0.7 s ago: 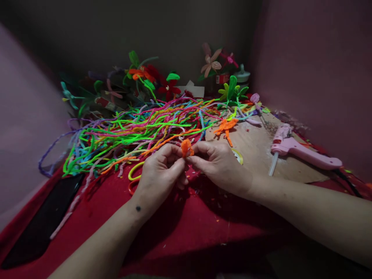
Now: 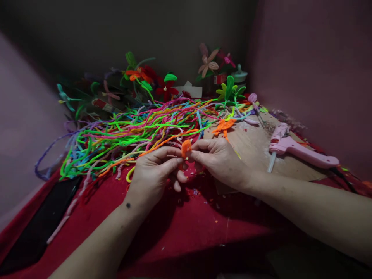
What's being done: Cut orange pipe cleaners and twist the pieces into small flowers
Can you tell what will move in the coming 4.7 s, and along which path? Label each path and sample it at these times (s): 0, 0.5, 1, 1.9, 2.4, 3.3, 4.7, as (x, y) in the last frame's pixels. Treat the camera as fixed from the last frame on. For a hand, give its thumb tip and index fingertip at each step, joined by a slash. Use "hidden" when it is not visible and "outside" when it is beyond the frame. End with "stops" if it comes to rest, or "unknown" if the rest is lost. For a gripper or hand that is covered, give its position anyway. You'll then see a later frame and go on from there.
orange pipe cleaner petal: (186, 149) (189, 149) (189, 151) (186, 160) (184, 160) (182, 163) (183, 156)
left hand: (187, 159)/(187, 155) (188, 161)/(189, 160) (190, 164)/(188, 168) (188, 177)/(190, 177) (185, 170)/(188, 165) (184, 156)/(184, 161) (184, 164)/(181, 163)
right hand: (189, 152)/(188, 163) (186, 153)/(189, 154) (182, 156)/(187, 157) (181, 167)/(182, 170) (181, 168)/(185, 170) (181, 168)/(189, 176) (187, 165)/(190, 167)

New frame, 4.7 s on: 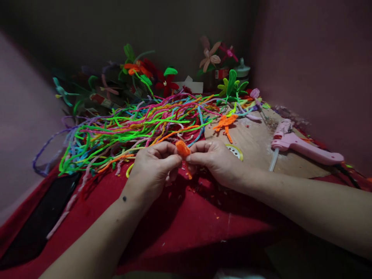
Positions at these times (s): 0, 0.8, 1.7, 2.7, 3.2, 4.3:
left hand: (185, 159)/(182, 159) (188, 168)/(185, 163) (185, 162)/(182, 159) (189, 157)/(185, 158) (187, 159)/(187, 158) (186, 154)/(186, 154)
right hand: (187, 161)/(191, 163) (186, 168)/(190, 163) (184, 161)/(184, 157) (185, 163)/(190, 164) (186, 162)/(186, 163) (182, 165)/(185, 171)

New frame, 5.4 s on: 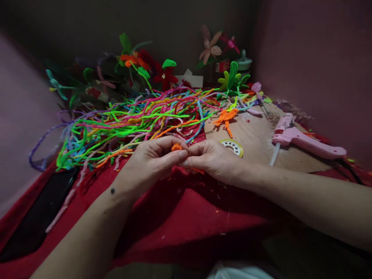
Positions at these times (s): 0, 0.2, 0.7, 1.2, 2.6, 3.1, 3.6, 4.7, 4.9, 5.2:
orange pipe cleaner petal: (178, 150) (177, 153) (180, 150) (179, 148) (182, 150) (179, 147) (181, 151) (181, 151) (186, 153) (184, 142)
left hand: (187, 153)/(186, 156) (187, 158)/(187, 162) (183, 147)/(181, 155) (187, 146)/(182, 154) (185, 151)/(186, 155) (185, 144)/(183, 148) (182, 139)/(178, 148) (186, 148)/(185, 153) (185, 147)/(186, 151) (174, 133)/(175, 139)
right hand: (179, 164)/(187, 170) (180, 168)/(186, 173) (184, 158)/(189, 169) (187, 154)/(183, 156) (186, 157)/(187, 157) (180, 155)/(182, 160) (179, 157)/(185, 160) (181, 162)/(184, 165) (181, 162)/(186, 166) (181, 150)/(190, 155)

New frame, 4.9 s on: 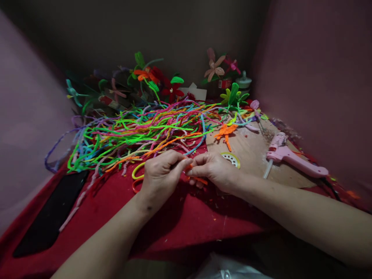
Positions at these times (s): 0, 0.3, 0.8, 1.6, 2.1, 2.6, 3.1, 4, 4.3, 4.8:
orange pipe cleaner petal: (191, 166) (190, 156) (194, 150) (198, 151) (194, 154) (194, 159) (197, 157) (196, 159) stops
left hand: (191, 160)/(191, 164) (181, 148)/(181, 153) (194, 162)/(193, 167) (194, 164)/(193, 162) (195, 160)/(192, 161) (194, 163)/(191, 161) (192, 166)/(195, 163) (197, 162)/(193, 167) (195, 163)/(191, 168) (198, 167)/(190, 171)
right hand: (186, 174)/(190, 177) (187, 163)/(194, 168) (191, 154)/(198, 161) (190, 156)/(196, 161) (191, 154)/(193, 161) (191, 152)/(196, 156) (192, 151)/(197, 155) (195, 147)/(197, 157) (193, 151)/(195, 159) (194, 151)/(200, 159)

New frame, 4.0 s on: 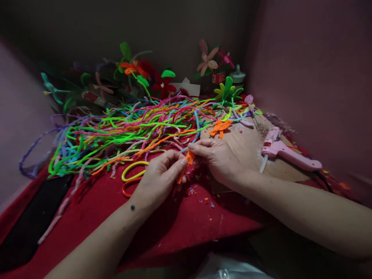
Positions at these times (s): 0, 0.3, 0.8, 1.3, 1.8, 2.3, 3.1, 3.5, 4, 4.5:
orange pipe cleaner petal: (189, 157) (187, 158) (187, 159) (186, 160) (186, 160) (186, 159) (190, 149) (192, 149) (189, 151) (192, 147)
left hand: (190, 160)/(187, 166) (189, 162)/(184, 167) (191, 166)/(183, 171) (188, 165)/(180, 173) (187, 166)/(180, 173) (186, 164)/(180, 171) (186, 162)/(184, 161) (183, 168)/(186, 164) (184, 165)/(183, 172) (184, 167)/(184, 169)
right hand: (188, 145)/(190, 155) (186, 149)/(188, 157) (186, 148)/(193, 157) (186, 149)/(192, 157) (185, 149)/(191, 155) (186, 148)/(192, 157) (183, 160)/(185, 162) (185, 160)/(192, 164) (187, 163)/(184, 166) (185, 158)/(192, 161)

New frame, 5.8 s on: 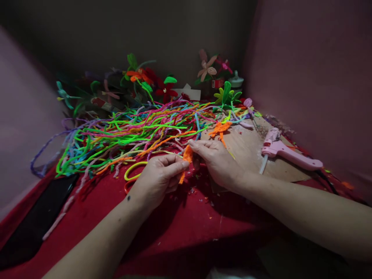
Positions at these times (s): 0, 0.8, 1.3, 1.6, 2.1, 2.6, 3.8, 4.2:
orange pipe cleaner petal: (188, 155) (202, 130) (215, 128) stops
left hand: (191, 162)/(180, 172) (205, 142)/(197, 149) (208, 134)/(209, 139) (193, 149)/(195, 154) (158, 140)/(159, 142) (132, 132)/(133, 124) (132, 146)/(137, 131) (134, 150)/(141, 142)
right hand: (187, 145)/(190, 159) (178, 191)/(190, 192) (159, 241)/(189, 211) (163, 240)/(189, 222) (157, 227)/(180, 218) (156, 239)/(178, 227) (152, 135)/(147, 137) (152, 143)/(152, 143)

